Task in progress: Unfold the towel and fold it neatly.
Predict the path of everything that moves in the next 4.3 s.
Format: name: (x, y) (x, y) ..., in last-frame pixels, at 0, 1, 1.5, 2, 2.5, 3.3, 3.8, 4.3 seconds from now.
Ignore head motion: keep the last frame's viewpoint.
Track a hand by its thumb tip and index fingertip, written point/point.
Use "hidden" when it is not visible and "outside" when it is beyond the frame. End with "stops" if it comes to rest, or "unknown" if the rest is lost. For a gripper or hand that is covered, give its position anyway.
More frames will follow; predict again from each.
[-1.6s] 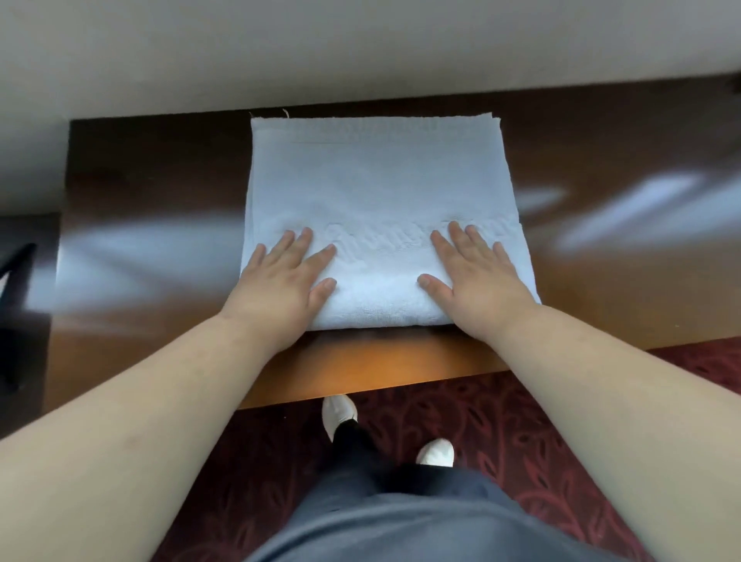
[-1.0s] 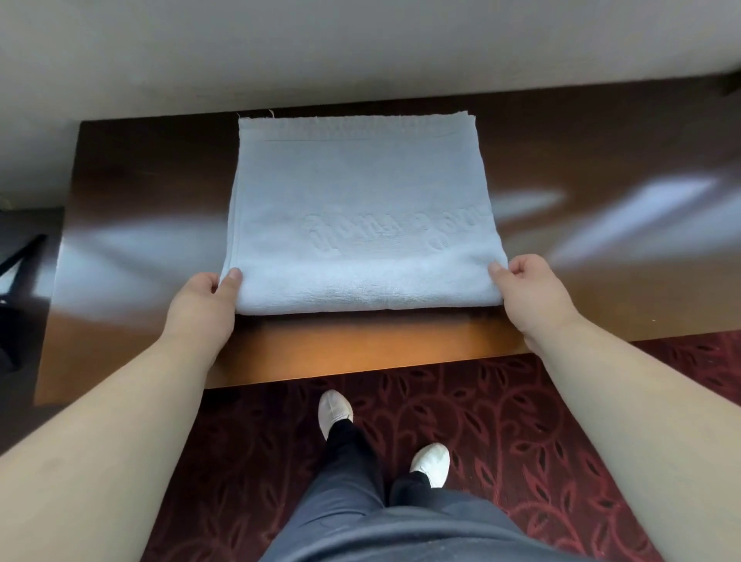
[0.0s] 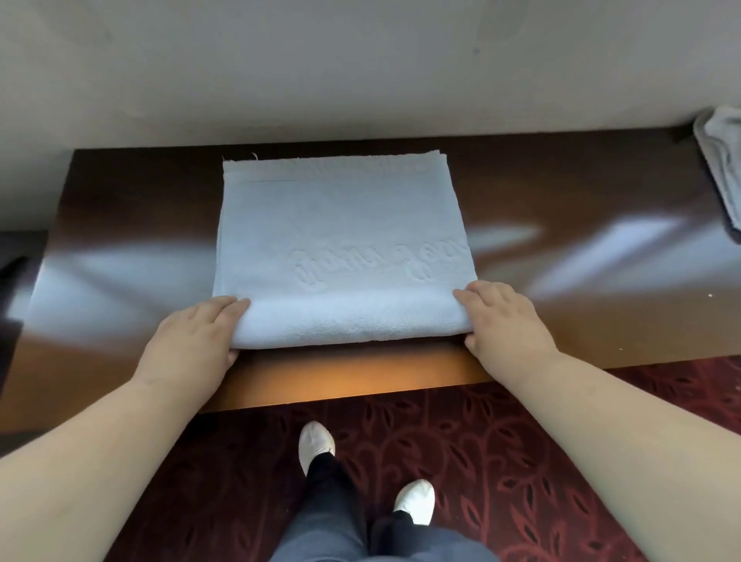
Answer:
white towel with embossed lettering: (343, 248) (339, 208) (339, 215) (341, 215) (342, 222) (334, 219) (334, 228) (403, 244)
left hand: (224, 365)/(235, 313) (206, 172)/(190, 166) (205, 184)/(185, 193) (223, 218)/(202, 212) (233, 211)/(211, 219) (327, 223)/(306, 186) (282, 216)/(262, 182) (488, 173)/(451, 176)
right hand: (474, 341)/(461, 296) (462, 160)/(462, 167) (451, 168)/(463, 185) (444, 187)/(462, 187) (433, 197)/(463, 203) (340, 221)/(360, 182) (386, 185)/(402, 164) (454, 243)/(460, 241)

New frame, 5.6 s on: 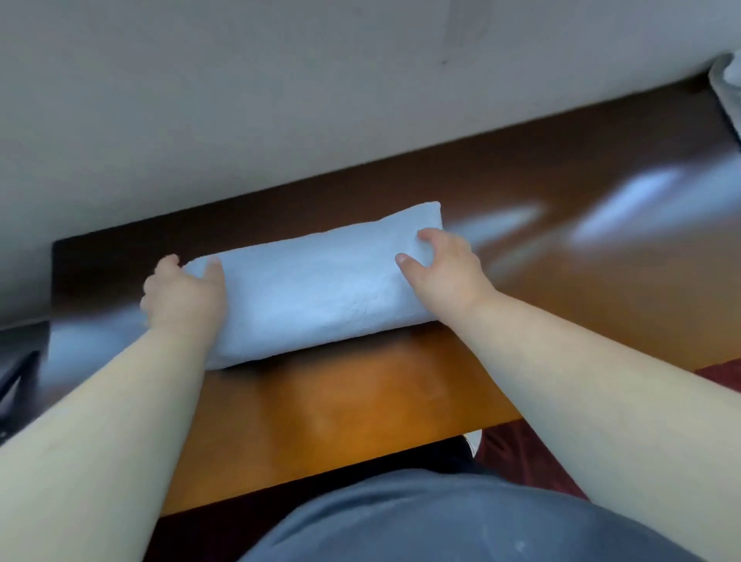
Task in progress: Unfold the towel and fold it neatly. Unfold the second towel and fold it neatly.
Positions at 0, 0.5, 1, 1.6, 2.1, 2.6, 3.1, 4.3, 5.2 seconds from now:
white towel with embossed lettering: (318, 290) (298, 295) (305, 293) (325, 301) (169, 275) (133, 255) (102, 254) hidden hidden
left hand: (212, 257)/(172, 261) (180, 298)/(197, 300) (279, 283)/(276, 247) (218, 306)/(227, 329) (41, 303)/(49, 310) (53, 262)/(40, 272) (103, 276)/(109, 245) outside outside
right hand: (402, 250)/(421, 229) (395, 233)/(422, 235) (338, 258)/(351, 222) (420, 264)/(418, 274) (292, 221)/(293, 210) (246, 214)/(275, 199) (188, 242)/(206, 200) outside outside

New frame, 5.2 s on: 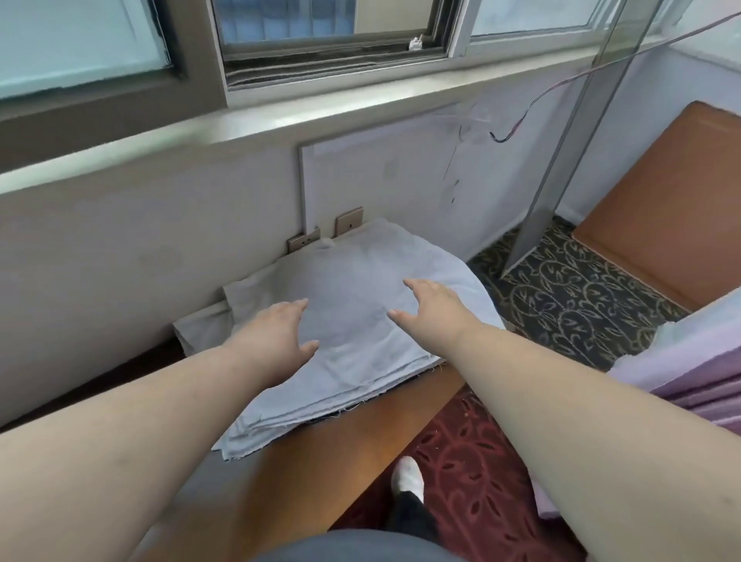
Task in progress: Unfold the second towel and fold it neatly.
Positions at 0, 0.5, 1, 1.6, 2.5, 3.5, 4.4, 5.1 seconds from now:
white towel with frayed edges: (353, 324) (353, 324) (368, 325) (363, 302) outside outside outside outside
left hand: (318, 337)/(301, 294) (347, 265)/(332, 245) (338, 255)/(314, 260) (345, 239)/(334, 247) outside outside outside outside
right hand: (390, 308)/(408, 276) (379, 255)/(380, 239) (383, 253)/(393, 247) (354, 236)/(366, 237) outside outside outside outside

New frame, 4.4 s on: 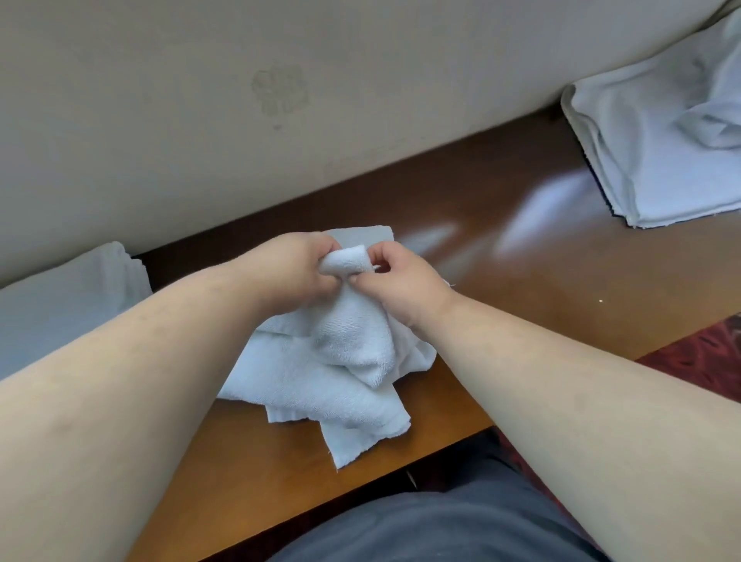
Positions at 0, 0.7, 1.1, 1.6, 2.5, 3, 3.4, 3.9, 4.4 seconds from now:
white towel with frayed edges: (338, 348) (356, 294) (426, 284) (479, 286) (420, 301) (409, 332) (372, 331) (366, 322) (351, 326)
left hand: (337, 279)/(341, 272) (369, 129)/(370, 138) (468, 128)/(465, 129) (515, 166)/(508, 136) (280, 343)/(255, 355) (281, 347)/(281, 350) (283, 341)/(271, 340) (261, 346)/(235, 328) (259, 383)/(257, 380)
right hand: (350, 275)/(359, 265) (450, 304)/(439, 298) (559, 278)/(554, 285) (594, 270)/(601, 261) (346, 277)/(333, 266) (300, 338)/(294, 325) (222, 304)/(218, 298) (239, 314)/(228, 303) (204, 248)/(208, 242)

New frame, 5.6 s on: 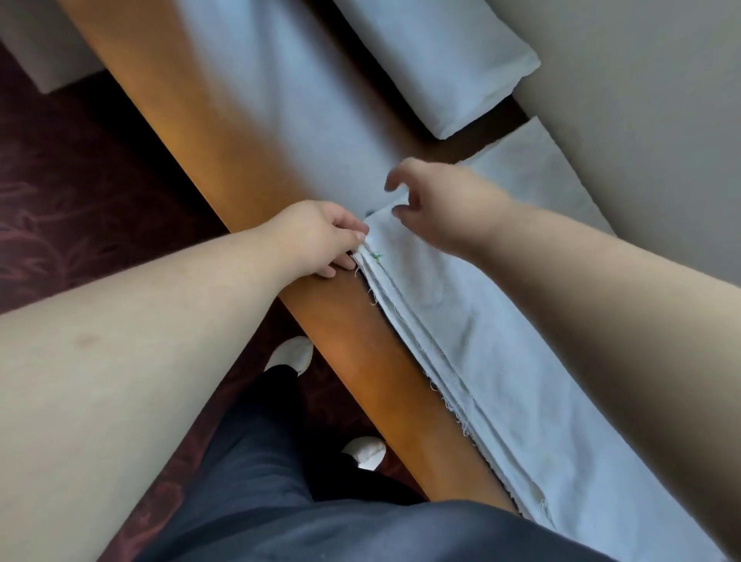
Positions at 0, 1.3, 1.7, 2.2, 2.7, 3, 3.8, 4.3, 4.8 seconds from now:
white towel with frayed edges: (527, 359) (560, 302) (572, 363) (577, 389) (576, 392) (577, 396) (549, 383) (640, 451) (566, 461)
left hand: (363, 231)/(369, 227) (374, 231)/(353, 194) (457, 386)/(479, 363) (457, 373)/(458, 357) (419, 344)/(434, 343) (414, 316)/(419, 319) (345, 283)/(357, 290) outside outside
right hand: (400, 206)/(391, 188) (409, 272)/(408, 248) (522, 468)/(533, 452) (566, 557)/(581, 537) outside/(576, 558) outside outside outside outside

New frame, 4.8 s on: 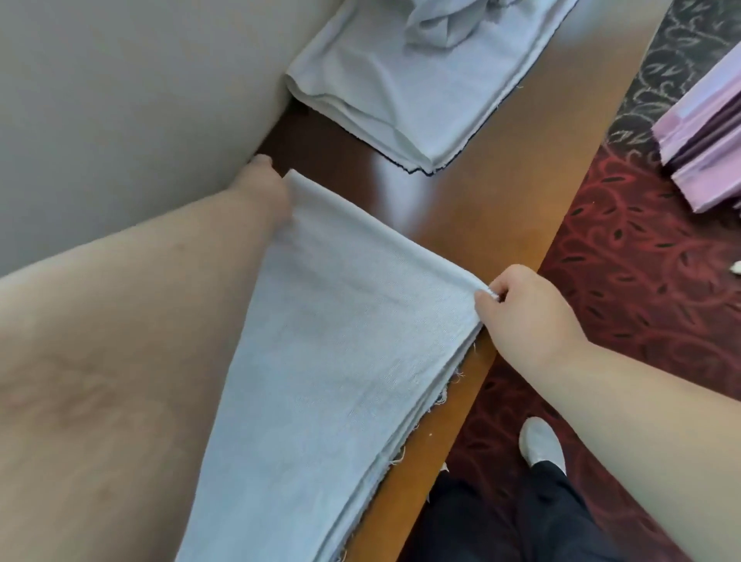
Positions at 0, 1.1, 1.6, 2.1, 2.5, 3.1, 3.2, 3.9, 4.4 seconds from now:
white towel with frayed edges: (318, 382) (259, 435) outside outside outside (195, 555) (210, 547) (241, 523) (249, 512)
left hand: (286, 185)/(268, 161) (206, 144)/(227, 171) unknown
right hand: (484, 289)/(492, 301) (398, 396)/(405, 381) outside outside outside (186, 481)/(171, 454) (213, 488)/(207, 452) (291, 506)/(312, 476) (203, 370)/(231, 336)

